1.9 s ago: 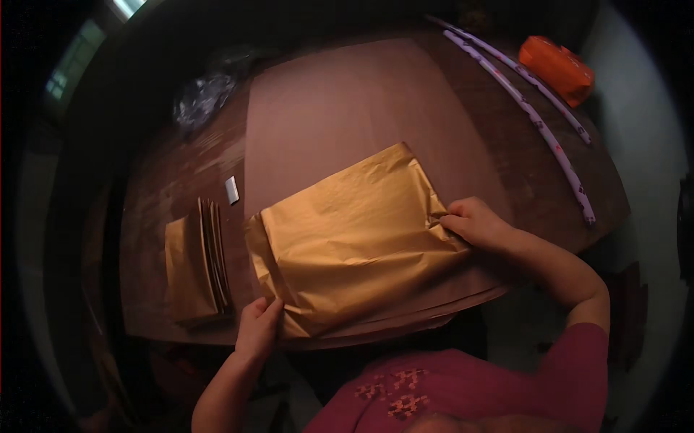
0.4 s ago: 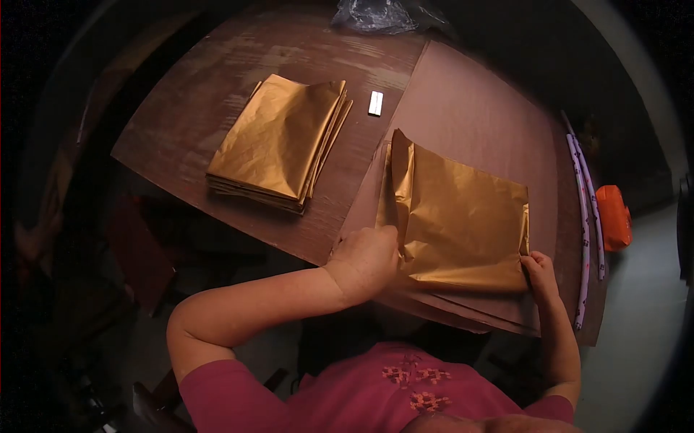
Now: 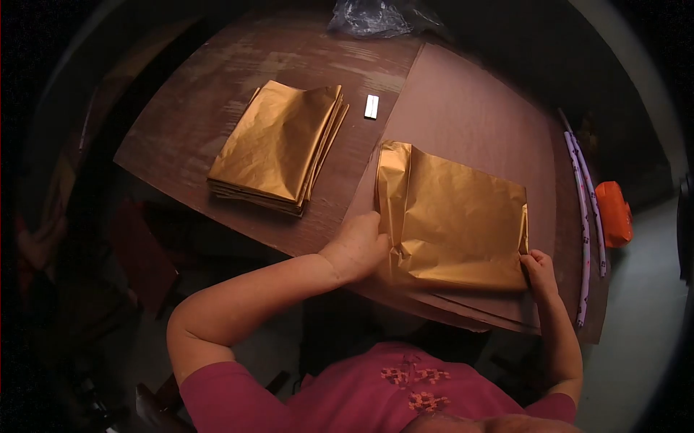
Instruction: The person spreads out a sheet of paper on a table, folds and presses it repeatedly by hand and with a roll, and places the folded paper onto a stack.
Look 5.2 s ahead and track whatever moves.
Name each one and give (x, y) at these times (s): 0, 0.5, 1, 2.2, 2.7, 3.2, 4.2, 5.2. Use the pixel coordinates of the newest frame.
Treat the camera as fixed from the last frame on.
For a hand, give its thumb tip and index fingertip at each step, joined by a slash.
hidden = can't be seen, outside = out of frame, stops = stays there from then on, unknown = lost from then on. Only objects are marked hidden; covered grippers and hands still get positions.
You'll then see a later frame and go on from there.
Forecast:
gold foil paper sheet: (455, 224) (451, 224) (453, 226) (471, 232) (495, 244) (500, 242) (498, 241) (503, 255)
left hand: (384, 232)/(376, 230) (378, 231)/(369, 237) (381, 234)/(372, 243) (473, 220)/(468, 206) (515, 194)/(523, 198) (517, 187)/(521, 183) (512, 189)/(515, 182) (521, 216)/(529, 203)
right hand: (522, 258)/(520, 264) (521, 256)/(519, 263) (523, 255)/(520, 263) (520, 256)/(516, 259) (524, 258)/(517, 261) (524, 261)/(514, 263) (527, 261)/(520, 267) (537, 279)/(530, 262)

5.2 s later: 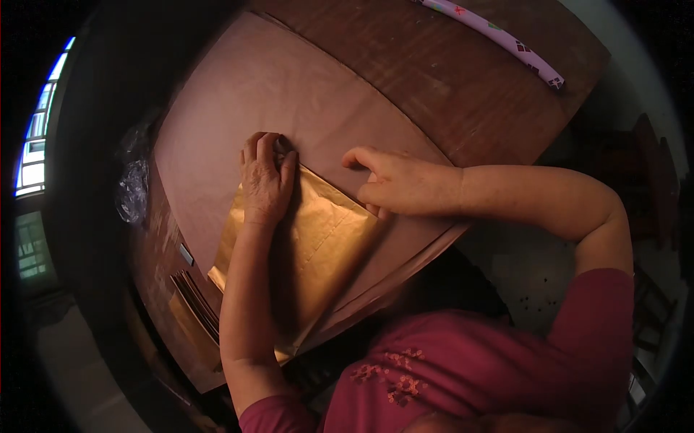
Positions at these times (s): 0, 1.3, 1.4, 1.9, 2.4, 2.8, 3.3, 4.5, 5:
gold foil paper sheet: (298, 244) (282, 262) (278, 263) (266, 272) (265, 277) (272, 265) (270, 273) (272, 274) (263, 288)
left hand: (290, 154)/(277, 133) (290, 153)/(276, 134) (291, 156)/(276, 138) (325, 213)/(282, 188) (324, 215)/(285, 186) (282, 217)/(267, 196) (290, 284)/(250, 253) (245, 283)/(215, 268) (293, 300)/(254, 276)
right hand: (364, 197)/(352, 172) (396, 298)/(373, 229) (396, 302)/(369, 235) (399, 291)/(363, 233) (305, 267)/(278, 213) (301, 226)/(288, 186) (309, 252)/(283, 193) (311, 250)/(285, 193) unknown

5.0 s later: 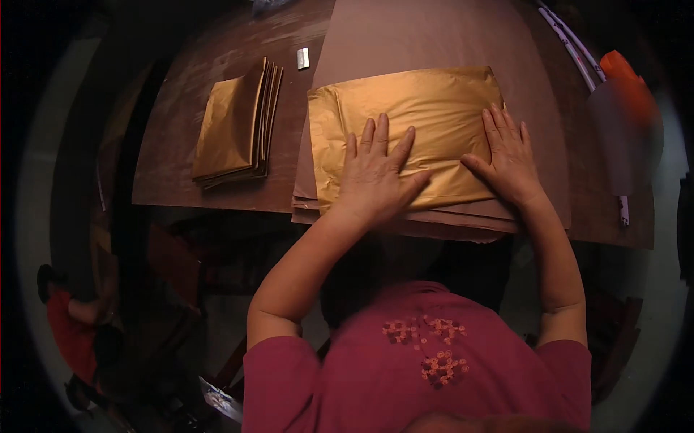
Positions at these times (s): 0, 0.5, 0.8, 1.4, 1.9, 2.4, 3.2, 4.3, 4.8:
gold foil paper sheet: (407, 141) (416, 137) (422, 136) (428, 126) (436, 130) (439, 140) (417, 135) (468, 107) (457, 108)
left hand: (425, 173)/(408, 125) (374, 181)/(344, 134) (465, 177)/(462, 134) (486, 168)/(472, 112) (491, 190)/(486, 130) (489, 189)/(484, 130) (490, 186)/(479, 127) (511, 154)/(509, 110) (501, 152)/(499, 107)

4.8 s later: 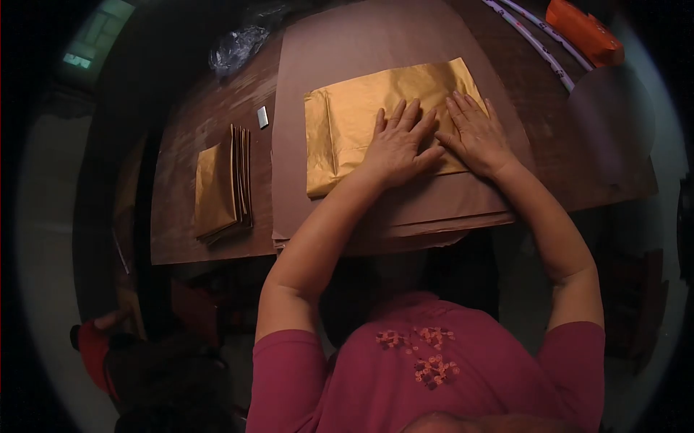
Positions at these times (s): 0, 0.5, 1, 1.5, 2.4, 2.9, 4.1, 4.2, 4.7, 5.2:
gold foil paper sheet: (390, 124) (393, 128) (397, 127) (386, 131) (392, 128) (396, 124) (383, 128) (384, 128) (385, 131) (406, 146)
left hand: (441, 152)/(430, 109) (365, 156)/(363, 127) (344, 146)/(333, 105) (440, 118)/(424, 81) (287, 150)/(277, 130) (382, 151)/(376, 120) (374, 149)/(368, 117) (372, 150)/(363, 116) (319, 154)/(289, 135) (338, 169)/(294, 133)

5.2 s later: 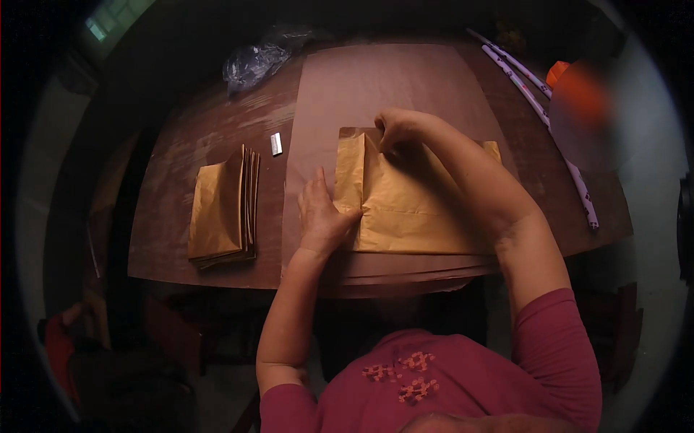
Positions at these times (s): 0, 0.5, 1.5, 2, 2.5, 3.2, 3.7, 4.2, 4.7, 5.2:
gold foil paper sheet: (423, 197) (429, 174) (449, 211) (452, 208) (457, 220) (470, 232) (463, 238) (464, 245) (463, 249) (470, 242)
left hand: (356, 212)/(318, 168) (350, 205)/(334, 178) (374, 279)/(382, 231) (369, 270)/(388, 234) (388, 288)/(404, 267) (395, 271)/(418, 223) (397, 273)/(422, 253) (407, 276)/(430, 257) (395, 276)/(426, 262) (401, 271)/(434, 252)
right hand: (387, 152)/(383, 137) (422, 118)/(406, 110) (490, 228)/(493, 228) (491, 228)/(489, 226) (492, 256)/(481, 240) (511, 274)/(495, 263) (508, 283)/(488, 271) (506, 292)/(492, 276) (507, 298)/(490, 261) (510, 289)/(496, 268)

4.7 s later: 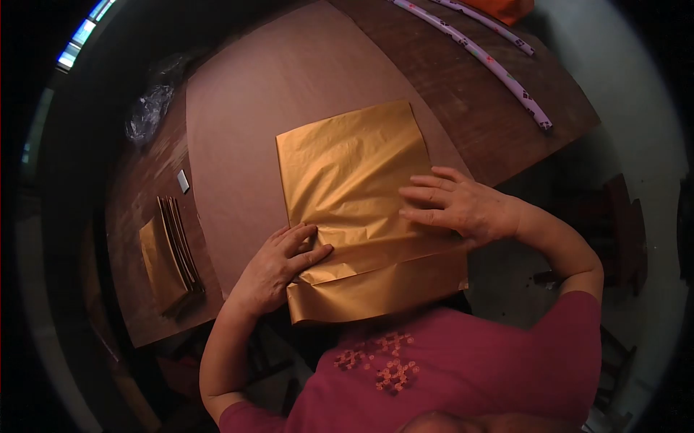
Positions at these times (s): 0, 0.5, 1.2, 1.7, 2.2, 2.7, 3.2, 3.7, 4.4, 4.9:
gold foil paper sheet: (367, 216) (368, 208) (355, 169) (346, 168) (352, 165) (349, 166) (349, 163) (344, 164) (355, 156) (356, 157)
left hand: (302, 272)/(330, 246) (299, 268)/(326, 236) (282, 187)/(287, 196) (278, 196)/(284, 204) (279, 196)/(282, 205) (277, 199)/(279, 206) (280, 201)/(281, 208) (285, 209)/(279, 199) (368, 172)/(361, 127) unknown
right hand: (448, 250)/(405, 219) (448, 239)/(416, 224) (409, 156)/(403, 159) (420, 146)/(417, 157) (418, 153)/(420, 156) (423, 156)/(425, 164) (422, 160)/(427, 157) (423, 161)/(427, 160) (420, 160)/(427, 160) (424, 154)/(428, 149)

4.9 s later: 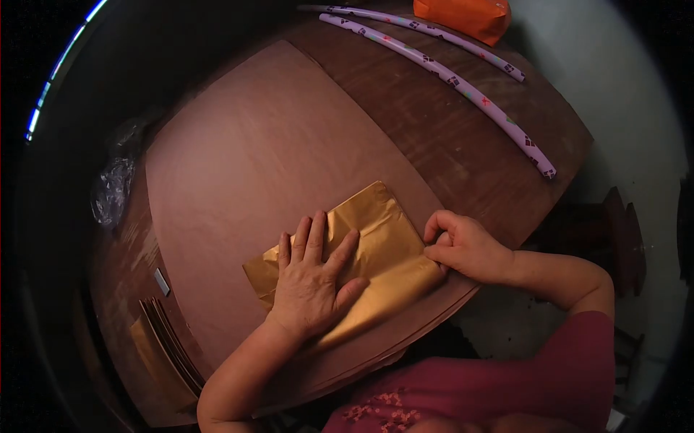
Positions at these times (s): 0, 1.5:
gold foil paper sheet: (349, 265) (330, 285)
right hand: (427, 253)/(430, 244) (339, 267)/(338, 211)

